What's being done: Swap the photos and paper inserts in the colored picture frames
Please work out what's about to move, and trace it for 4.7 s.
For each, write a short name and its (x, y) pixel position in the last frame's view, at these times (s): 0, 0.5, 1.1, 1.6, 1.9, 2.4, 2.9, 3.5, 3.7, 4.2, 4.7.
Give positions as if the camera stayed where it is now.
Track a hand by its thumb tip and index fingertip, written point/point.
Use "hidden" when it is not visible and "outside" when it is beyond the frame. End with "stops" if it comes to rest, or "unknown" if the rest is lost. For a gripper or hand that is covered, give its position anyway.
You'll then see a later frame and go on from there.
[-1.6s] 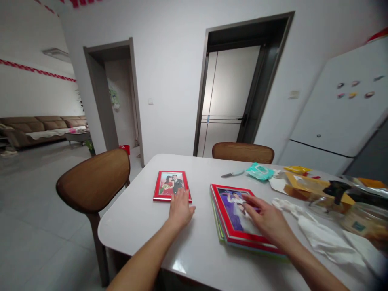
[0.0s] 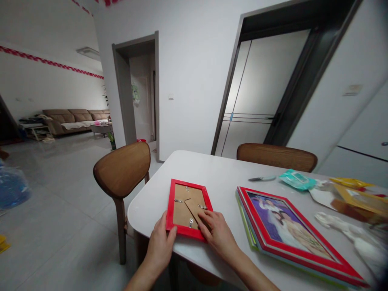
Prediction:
red frame for red-dress couple photo: (190, 209) (195, 214) (196, 215) (196, 215) (195, 215) (194, 215) (195, 216) (199, 225) (199, 225) (198, 218) (205, 216)
brown backing board with stand: (189, 208) (193, 211) (192, 212) (192, 211) (192, 210) (185, 211) (186, 212) (192, 210) (180, 208) (149, 211) (146, 210)
red-dress couple photo with white back: hidden hidden hidden hidden hidden hidden hidden hidden hidden (197, 216) (203, 206)
left hand: (174, 227)/(171, 212) (177, 234)/(173, 217) (183, 242)/(182, 228) (181, 244)/(183, 234) (182, 243)/(183, 234) (182, 244)/(183, 234) (182, 245)/(183, 234) (184, 225)/(182, 206) (171, 210)/(169, 198) (137, 210)/(137, 202) (204, 216)/(193, 195)
right hand: (200, 223)/(197, 216) (202, 229)/(198, 220) (200, 215)/(196, 210) (203, 207)/(199, 204) (182, 205)/(181, 206) (187, 196)/(188, 196) (192, 199)/(192, 192) (199, 212)/(197, 205) (190, 208)/(189, 200) (216, 215)/(216, 204) (218, 203)/(223, 189)

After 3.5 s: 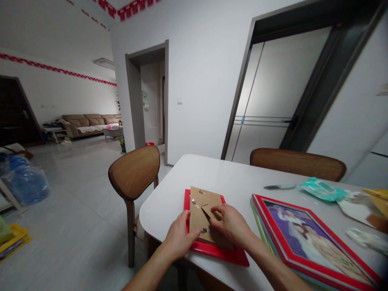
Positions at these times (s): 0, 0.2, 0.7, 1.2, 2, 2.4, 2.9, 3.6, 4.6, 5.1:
red frame for red-dress couple photo: (212, 230) (212, 230) (210, 224) (220, 223) (222, 226) (223, 228) stops
brown backing board with stand: (207, 216) (196, 213) (163, 213) (163, 213) (163, 213) (163, 213) (163, 213) (163, 213) (163, 213) (166, 214)
red-dress couple photo with white back: hidden hidden (209, 222) (217, 212) (194, 219) (195, 218) (192, 216) (222, 217) (219, 222) (220, 224)
left hand: (198, 230)/(194, 211) (183, 214)/(181, 202) (149, 212)/(149, 204) (219, 222)/(206, 200) (172, 217)/(170, 202) (181, 227)/(183, 210) (189, 239)/(199, 220) (205, 226)/(196, 209) (214, 249)/(219, 240) (154, 239)/(161, 216)
right hand: (213, 218)/(210, 211) (203, 213)/(201, 205) (229, 223)/(229, 211) (233, 210)/(237, 196) unknown

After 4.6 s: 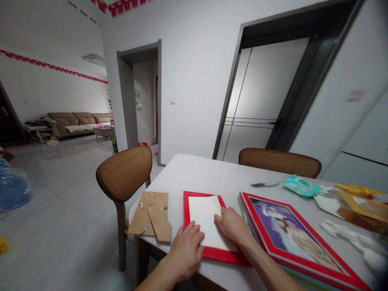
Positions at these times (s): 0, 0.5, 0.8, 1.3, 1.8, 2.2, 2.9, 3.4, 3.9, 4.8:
red frame for red-dress couple photo: (210, 225) (210, 225) (210, 225) (210, 225) (208, 222) (202, 221) (201, 221) stops
brown backing board with stand: (152, 214) (153, 215) (151, 214) (202, 220) (208, 220) (201, 219) (200, 221) (199, 220) (199, 215) (194, 217)
left hand: (202, 247)/(207, 238) (143, 241)/(151, 216) (136, 235)/(144, 220) (194, 241)/(196, 229) (206, 252)/(203, 239) (196, 253)/(196, 238) (192, 253)/(193, 235) (192, 250)/(194, 236) (191, 251)/(195, 241) (194, 261)/(193, 235)
right hand: (218, 213)/(221, 213) (199, 214)/(200, 208) (158, 234)/(160, 222) (222, 237)/(216, 225) (225, 242)/(219, 230) (209, 245)/(200, 237) (216, 223)/(211, 217) (214, 219)/(210, 219) (188, 217)/(184, 215) (193, 195)/(196, 198)

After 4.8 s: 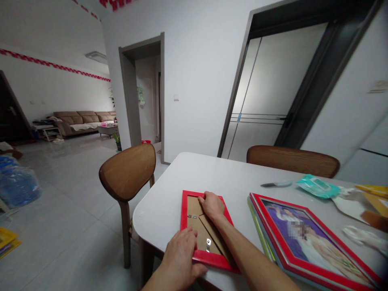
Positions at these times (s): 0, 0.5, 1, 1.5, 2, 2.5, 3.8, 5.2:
red frame with purple wedding photo: (303, 236) (303, 236) (303, 236) (339, 286) (234, 222) (209, 199) (207, 181) (207, 181)
red frame for red-dress couple photo: (208, 229) (211, 206) (315, 226) (323, 236) (233, 196) (208, 179) (213, 180) (226, 264)
brown backing board with stand: (205, 226) hidden hidden hidden hidden hidden hidden (224, 262)
red-dress couple photo with white back: hidden hidden (312, 222) (322, 234) (233, 194) (208, 177) (214, 178) hidden
light blue picture frame: hidden (331, 290) (331, 290) outside (236, 225) (210, 202) hidden (210, 204)
green picture frame: (260, 232) (260, 232) (260, 232) outside (236, 228) (210, 205) (214, 211) (214, 211)
left hand: (203, 270)/(201, 241) (214, 236)/(211, 239) (314, 243)/(275, 211) (310, 263)/(283, 230) (219, 209)/(214, 195) (194, 193)/(189, 184) (199, 167)/(214, 195) unknown
right hand: (200, 196)/(202, 199) (222, 214)/(209, 215) (331, 219)/(326, 206) (358, 242)/(341, 235) (255, 203)/(247, 196) unknown

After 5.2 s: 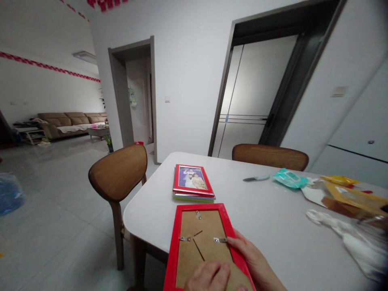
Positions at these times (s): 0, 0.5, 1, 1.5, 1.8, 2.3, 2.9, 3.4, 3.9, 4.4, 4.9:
red frame for red-dress couple photo: (205, 247) (200, 236) (200, 232) (200, 232) (199, 232) (200, 233) (200, 232) (199, 232) (204, 244) (202, 232) (215, 238)
brown backing board with stand: (204, 245) (199, 231) (199, 229) (199, 229) (198, 229) (196, 227) (196, 229) (195, 226) (195, 221) (148, 219) (147, 220)
red-dress couple photo with white back: hidden hidden hidden hidden hidden hidden hidden hidden hidden (201, 231) (211, 234)
right hand: (228, 234)/(216, 219) (221, 229)/(217, 215) (217, 223)/(211, 214) (207, 218)/(205, 212) (182, 217)/(182, 220) (201, 248)/(191, 239) (194, 205)/(192, 205) (195, 224)/(194, 214) (200, 221)/(195, 210) (221, 225)/(220, 212) (227, 219)/(224, 204)

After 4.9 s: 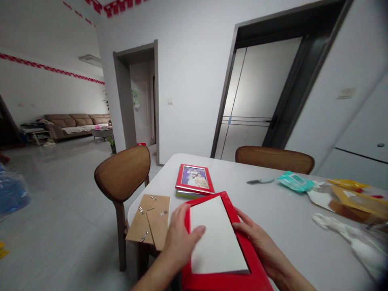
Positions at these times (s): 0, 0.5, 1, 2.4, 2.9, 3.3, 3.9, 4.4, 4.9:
brown backing board with stand: (151, 220) (151, 220) (151, 220) (151, 220) (151, 220) (151, 220) (151, 220) (153, 218) (203, 230)
red-dress couple photo with white back: (215, 236) (216, 235) (190, 206) (197, 216) (228, 241) (217, 235) (213, 238) stops
left hand: (195, 225)/(187, 205) (217, 232)/(206, 203) (192, 219)/(187, 193) (190, 233)/(190, 219) (207, 276)/(204, 239) (210, 288)/(209, 248) outside/(212, 256) (135, 242)/(143, 222) (189, 260)/(192, 235)
right hand: (232, 221)/(228, 206) (229, 219)/(228, 203) (230, 223)/(232, 210) (209, 219)/(199, 217) (234, 224)/(225, 214) (225, 219)/(218, 213) (222, 223)/(226, 219) (160, 239)/(163, 223) (225, 252)/(213, 236)

